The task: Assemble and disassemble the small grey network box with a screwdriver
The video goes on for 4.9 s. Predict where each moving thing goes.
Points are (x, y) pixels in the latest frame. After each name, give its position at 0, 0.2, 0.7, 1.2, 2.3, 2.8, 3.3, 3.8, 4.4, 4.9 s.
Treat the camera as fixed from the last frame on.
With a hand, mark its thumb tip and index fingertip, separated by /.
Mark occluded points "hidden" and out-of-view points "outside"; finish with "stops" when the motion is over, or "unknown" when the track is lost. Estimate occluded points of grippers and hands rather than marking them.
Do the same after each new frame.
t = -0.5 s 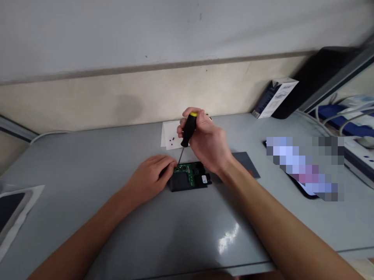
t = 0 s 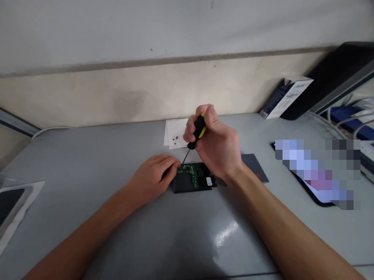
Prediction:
right hand: (209, 92)/(200, 118) (214, 87)/(195, 118) (212, 89)/(195, 115) (205, 93)/(195, 117) (201, 99)/(197, 118) (209, 91)/(199, 119) (204, 96)/(202, 119) (206, 95)/(202, 121) (218, 91)/(198, 121) (215, 90)/(201, 120)

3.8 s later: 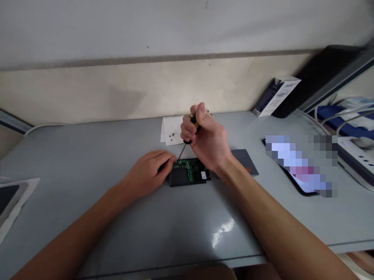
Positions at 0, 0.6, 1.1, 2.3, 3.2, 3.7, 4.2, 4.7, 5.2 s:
right hand: (199, 92)/(196, 117) (210, 88)/(192, 117) (208, 88)/(195, 116) (203, 89)/(197, 117) (211, 85)/(194, 115) (206, 83)/(192, 115) (200, 90)/(198, 112) (204, 87)/(195, 117) (209, 84)/(195, 115)

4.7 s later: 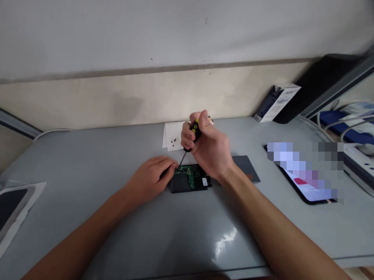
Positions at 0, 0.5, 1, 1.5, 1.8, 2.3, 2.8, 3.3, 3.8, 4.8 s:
right hand: (204, 99)/(196, 126) (209, 96)/(196, 124) (208, 96)/(198, 121) (204, 96)/(197, 121) (203, 99)/(198, 123) (205, 98)/(198, 125) (204, 99)/(196, 122) (206, 98)/(195, 122) (219, 97)/(196, 123) (221, 96)/(193, 129)

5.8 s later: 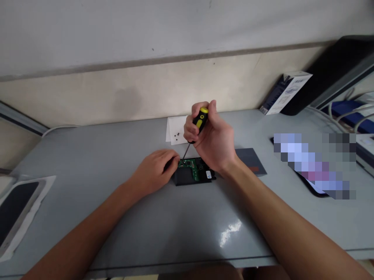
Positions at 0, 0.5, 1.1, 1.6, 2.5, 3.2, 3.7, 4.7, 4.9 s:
black and yellow screwdriver: (195, 133) (201, 128) (235, 111) (240, 110) (241, 142) (225, 134) stops
green circuit board: (196, 170) (196, 170) (196, 170) (196, 170) (203, 164) (211, 193) (211, 193) (213, 188) (210, 187)
flat dark grey base plate: (191, 174) (191, 174) (191, 174) (191, 174) (195, 167) (194, 163) (188, 160) stops
grey network box cover: (247, 162) (247, 162) (247, 162) (247, 162) (242, 163) (227, 152) (225, 149) (228, 150) (228, 150)
tiny black screw: (183, 159) (182, 159) (188, 132) hidden hidden hidden hidden hidden hidden
left hand: (177, 158)/(177, 165) (180, 160)/(181, 163) (188, 133)/(188, 136) (192, 130)/(190, 132) (207, 173)/(216, 154) (193, 162)/(193, 162) (173, 151)/(171, 159) (209, 180)/(212, 174) (176, 145)/(178, 150)
right hand: (228, 83)/(200, 118) (237, 75)/(210, 111) (283, 60)/(244, 95) (293, 59)/(253, 93) (231, 157)/(229, 153) (215, 142)/(214, 144) (209, 137)/(211, 139) (211, 139)/(208, 140) (211, 139)/(208, 141)

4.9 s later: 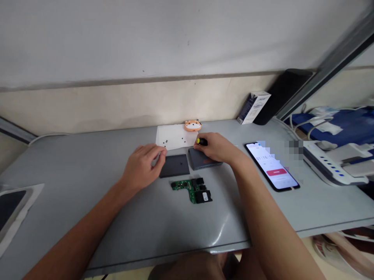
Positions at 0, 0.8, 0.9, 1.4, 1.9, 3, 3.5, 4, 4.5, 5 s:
black and yellow screwdriver: (205, 142) (206, 142) (207, 142) (209, 140) (221, 190) (200, 158) (201, 159) (204, 126) (202, 134) (208, 133)
green circuit board: (193, 189) (193, 189) (193, 189) (193, 189) (193, 190) (179, 163) (179, 164) stops
left hand: (163, 153)/(166, 157) (160, 152)/(148, 164) (160, 153)/(148, 164) (158, 154)/(148, 165) (153, 159)/(151, 160) (157, 163)/(158, 165) (157, 162)/(158, 166) (182, 176)/(182, 155) (180, 174)/(183, 156) (179, 172)/(184, 159)
right hand: (195, 147)/(193, 148) (197, 147)/(198, 150) (197, 146)/(198, 149) (199, 144)/(200, 149) (199, 204)/(195, 186) (180, 172)/(182, 164) (181, 176)/(181, 164) (211, 106)/(206, 125) (201, 118)/(203, 133) (218, 112)/(212, 130)

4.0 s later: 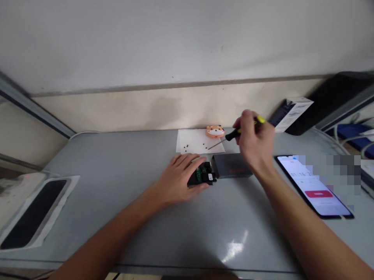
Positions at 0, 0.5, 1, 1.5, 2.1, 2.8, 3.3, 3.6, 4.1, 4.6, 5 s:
black and yellow screwdriver: (236, 133) (230, 140) (239, 140) (236, 146) (231, 148) (231, 152) (229, 152) (230, 152) (228, 152) (223, 151) (222, 149)
tiny black screw: (206, 148) (207, 148) (205, 152) (203, 161) (201, 165) (211, 166) (210, 166) stops
left hand: (206, 182)/(206, 161) (202, 180)/(206, 161) (201, 178)/(207, 164) (200, 169)/(200, 164) (198, 164)/(200, 168) (202, 179)/(205, 164) (202, 179)/(205, 165) (202, 179)/(205, 165) (203, 180)/(204, 167) (202, 180)/(203, 171) (204, 179)/(204, 173)
right hand: (246, 112)/(237, 132) (231, 124)/(231, 139) (252, 119)/(243, 137) (248, 120)/(241, 139) (240, 123)/(233, 143) (227, 133)/(232, 152) (227, 133)/(231, 152) (228, 133)/(231, 152) (225, 133)/(229, 151) (214, 135)/(222, 149) (214, 133)/(223, 146)

